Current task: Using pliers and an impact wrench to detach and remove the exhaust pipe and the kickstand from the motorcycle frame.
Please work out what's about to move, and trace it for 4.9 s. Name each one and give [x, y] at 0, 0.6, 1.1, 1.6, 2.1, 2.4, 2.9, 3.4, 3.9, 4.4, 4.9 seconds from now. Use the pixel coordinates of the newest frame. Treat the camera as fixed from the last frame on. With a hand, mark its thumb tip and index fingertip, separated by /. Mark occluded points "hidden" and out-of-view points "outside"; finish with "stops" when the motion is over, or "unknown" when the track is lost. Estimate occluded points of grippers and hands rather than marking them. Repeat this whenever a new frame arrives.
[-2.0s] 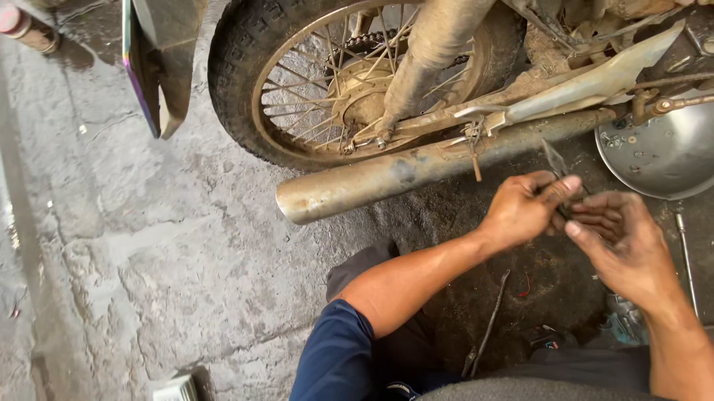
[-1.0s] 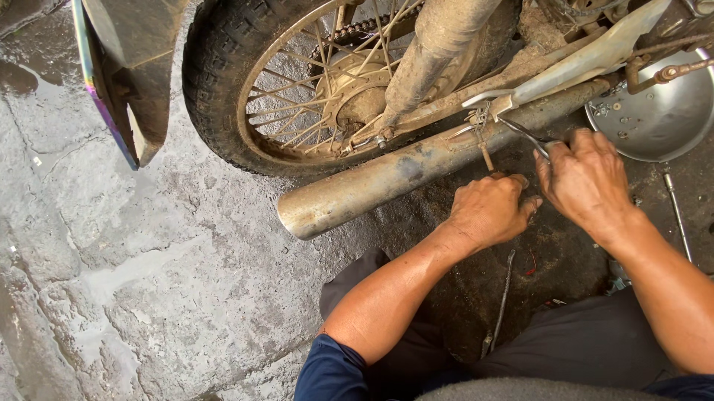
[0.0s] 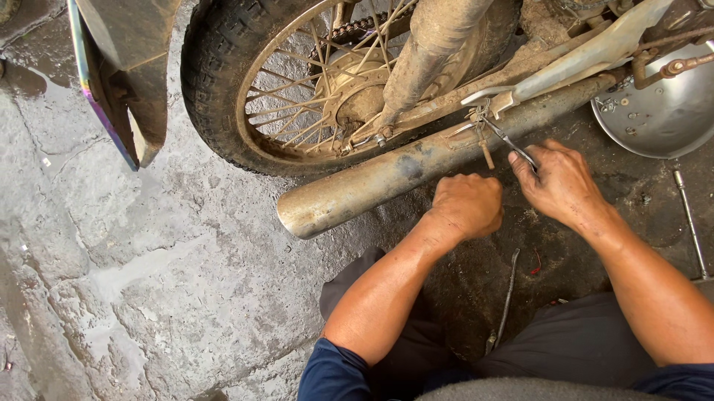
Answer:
metal needle-nose pliers: [517, 148] [506, 139] [517, 134] [509, 132] [501, 129] [497, 129] [492, 131] [499, 125] [487, 114] [488, 130] [494, 130]
left hand: [496, 208]/[485, 206] [506, 209]/[493, 200] [463, 175]/[453, 181] [458, 161]/[453, 136] [451, 159]/[458, 138] [452, 157]/[459, 136] [452, 160]/[462, 138] [463, 160]/[463, 142] [465, 159]/[466, 137] [456, 165]/[457, 146] [461, 164]/[459, 144]
right hand: [514, 163]/[527, 171] [511, 163]/[537, 165] [522, 149]/[527, 140] [507, 148]/[515, 144] [506, 136]/[505, 148] [498, 136]/[499, 151] [487, 144]/[498, 141] [500, 138]/[504, 136] [482, 112]/[483, 103] [493, 158]/[511, 162] [517, 143]/[522, 141]

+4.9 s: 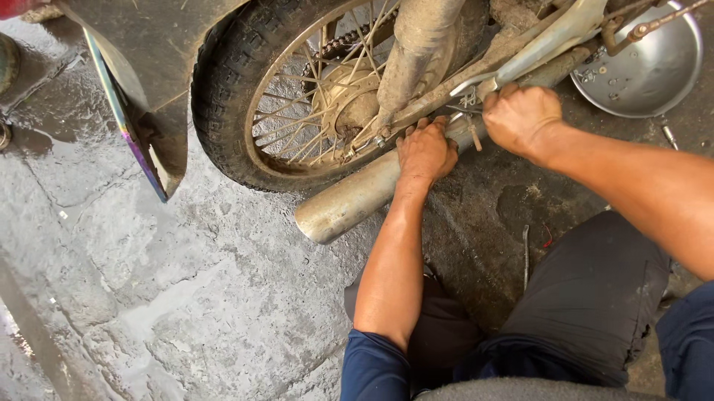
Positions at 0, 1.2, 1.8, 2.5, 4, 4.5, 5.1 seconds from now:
metal needle-nose pliers: [477, 111] [481, 110] [464, 103] [531, 139] [483, 124] [496, 176] [534, 193]
left hand: [452, 149]/[448, 131] [442, 139]/[446, 132] [443, 138]/[442, 132] [451, 160]/[450, 122] [446, 135]/[448, 126] [446, 137]/[448, 126] [458, 122]/[461, 121]
right hand: [500, 120]/[505, 118] [508, 118]/[512, 118] [487, 105]/[492, 101] [527, 156]/[528, 159] [489, 146]/[501, 148] [484, 215]/[490, 217] [553, 200]/[547, 202]

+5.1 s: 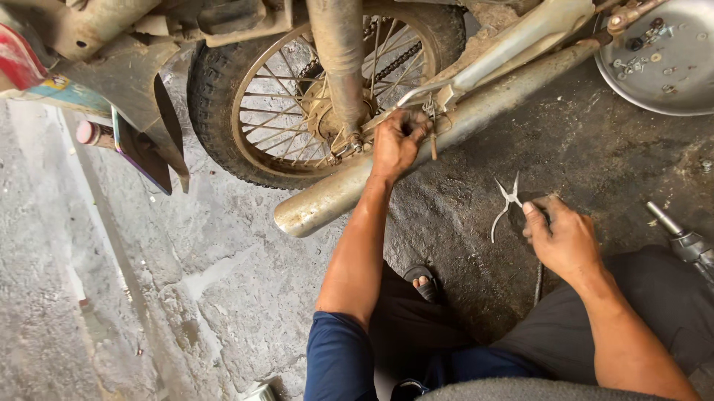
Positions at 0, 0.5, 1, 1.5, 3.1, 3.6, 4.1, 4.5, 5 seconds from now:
metal needle-nose pliers: [512, 204] [539, 193] [471, 176] [451, 151] hidden hidden hidden [465, 140] [462, 134]
left hand: [428, 131]/[429, 130] [421, 132]/[416, 122] [425, 141]/[423, 137] [431, 143]/[430, 138] [421, 133]/[425, 130] unknown
right hand: [528, 212]/[529, 214] [555, 208]/[524, 208] [475, 200]/[478, 212] [449, 179]/[456, 183] unknown

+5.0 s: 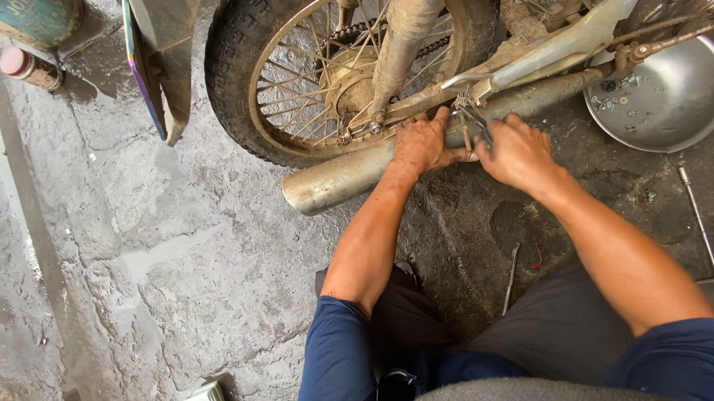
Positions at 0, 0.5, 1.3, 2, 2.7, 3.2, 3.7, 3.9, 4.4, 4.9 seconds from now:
metal needle-nose pliers: [481, 126] [483, 121] [487, 125] [474, 162] [450, 153] [473, 144] [500, 134] [505, 140] [484, 201] [489, 232]
left hand: [474, 158]/[446, 124] [476, 146]/[447, 120] [469, 157]/[453, 138] [465, 157]/[451, 126] [466, 157]/[447, 124] [469, 156]/[447, 125] [467, 171]/[457, 134] [460, 167]/[458, 137] [444, 121]/[452, 110] [447, 116]/[456, 107]
right hand: [487, 150]/[492, 146] [494, 143]/[501, 144] [499, 153]/[508, 153] [474, 174]/[467, 186] [452, 162]/[446, 167] [468, 159]/[463, 173] [495, 150]/[515, 152] [497, 149]/[504, 169] [476, 200]/[485, 207] [463, 130]/[456, 145]

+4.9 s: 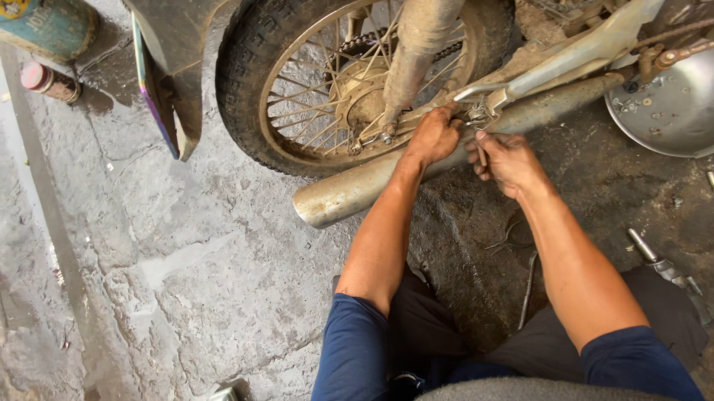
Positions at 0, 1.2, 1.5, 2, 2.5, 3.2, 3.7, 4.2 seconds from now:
left hand: [463, 124]/[472, 114] [457, 125]/[472, 118] [459, 128]/[473, 124] [462, 124]/[466, 130] [458, 122]/[464, 126] [467, 118]/[442, 120] [446, 113]/[432, 112] [441, 113]/[427, 111]
right hand: [480, 139]/[472, 154] [481, 148]/[479, 168] [488, 159]/[479, 174] [486, 185]/[503, 193] [594, 215]/[604, 207] [658, 305]/[655, 305] [642, 294]/[643, 292] [640, 292]/[643, 271]

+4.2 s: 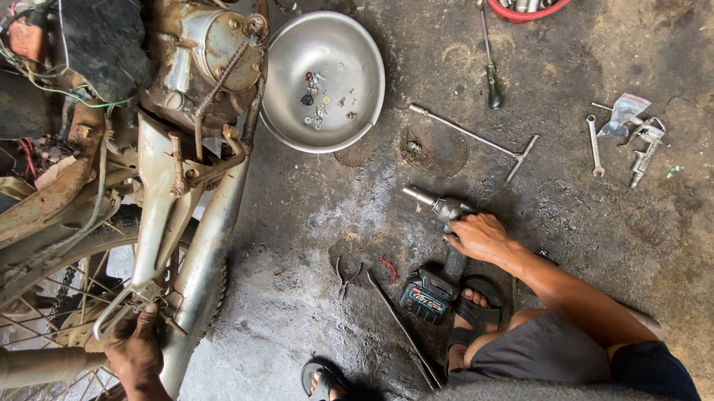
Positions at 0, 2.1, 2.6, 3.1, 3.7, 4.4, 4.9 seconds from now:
long chrome socket: hidden hidden hidden [479, 7] [410, 164] [227, 317] [214, 310]
right hand: [448, 241]/[440, 220] outside unknown

